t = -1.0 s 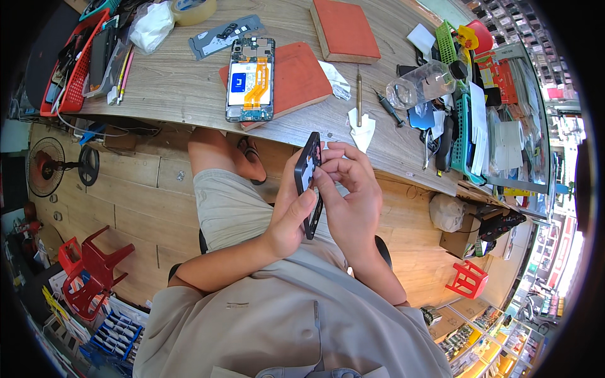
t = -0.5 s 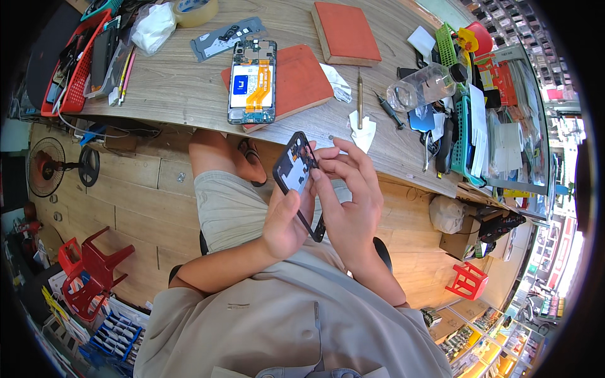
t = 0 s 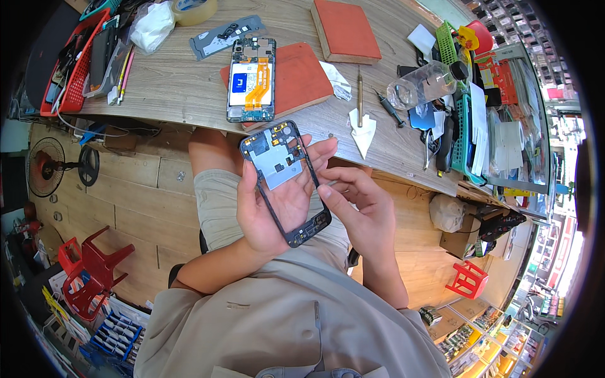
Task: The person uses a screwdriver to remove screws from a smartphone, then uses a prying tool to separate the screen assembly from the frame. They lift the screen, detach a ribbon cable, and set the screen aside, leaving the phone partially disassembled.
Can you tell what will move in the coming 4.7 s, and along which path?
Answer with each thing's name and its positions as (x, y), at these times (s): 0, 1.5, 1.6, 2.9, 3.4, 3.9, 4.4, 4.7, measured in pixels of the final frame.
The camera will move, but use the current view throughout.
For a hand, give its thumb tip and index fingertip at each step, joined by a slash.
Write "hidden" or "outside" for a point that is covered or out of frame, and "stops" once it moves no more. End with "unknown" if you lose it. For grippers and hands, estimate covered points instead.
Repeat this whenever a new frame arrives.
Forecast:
black phone midframe: (285, 183) (299, 206) (301, 208) (304, 215) stops
brass-handled blade tool: (360, 97) (421, 150) (438, 163) (390, 218) (387, 223) (387, 213) (380, 209) (380, 207)
left hand: (236, 158)/(309, 134) (256, 162)/(331, 159) (258, 162)/(334, 161) (262, 170)/(328, 167) (271, 177)/(329, 168) (260, 165)/(334, 171) (260, 157)/(334, 162) (266, 158)/(338, 167)
right hand: (319, 193)/(323, 175) (427, 138)/(408, 110) (443, 161)/(425, 137) (365, 222)/(366, 209) (362, 225)/(363, 213) (381, 216)/(367, 207) (385, 207)/(369, 203) (387, 205)/(370, 199)

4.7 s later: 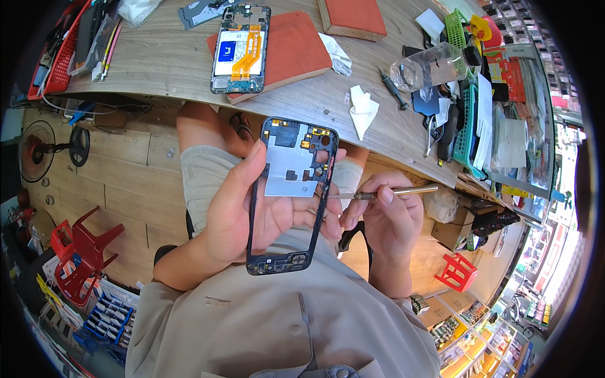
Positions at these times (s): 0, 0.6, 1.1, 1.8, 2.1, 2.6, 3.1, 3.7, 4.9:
black phone midframe: (291, 197) (295, 193) (297, 192) (298, 191) (293, 186) (265, 55) (278, 30) (290, 35) (282, 36)
brass-handled blade tool: (378, 194) (377, 201) (368, 196) (370, 214) (404, 193) (402, 112) (411, 111) (411, 112) (365, 125)
tiny dark phone side button: hidden hidden (327, 182) (333, 192) (341, 159) (352, 109) (356, 103) (358, 106) (297, 132)
left hand: (250, 133)/(333, 146) (258, 134)/(326, 136) (265, 136)/(323, 132) (264, 129)/(328, 135) (267, 128)/(326, 145) outside/(300, 30) (289, 14)/outside (302, 8)/outside (287, 145)/(294, 136)
right hand: (385, 192)/(367, 185) (335, 190)/(352, 174) (329, 193)/(338, 173) (330, 207)/(342, 202) (362, 180)/(383, 155) (369, 109)/(373, 89) (377, 100)/(382, 85) (374, 100)/(383, 86) (314, 127)/(324, 103)

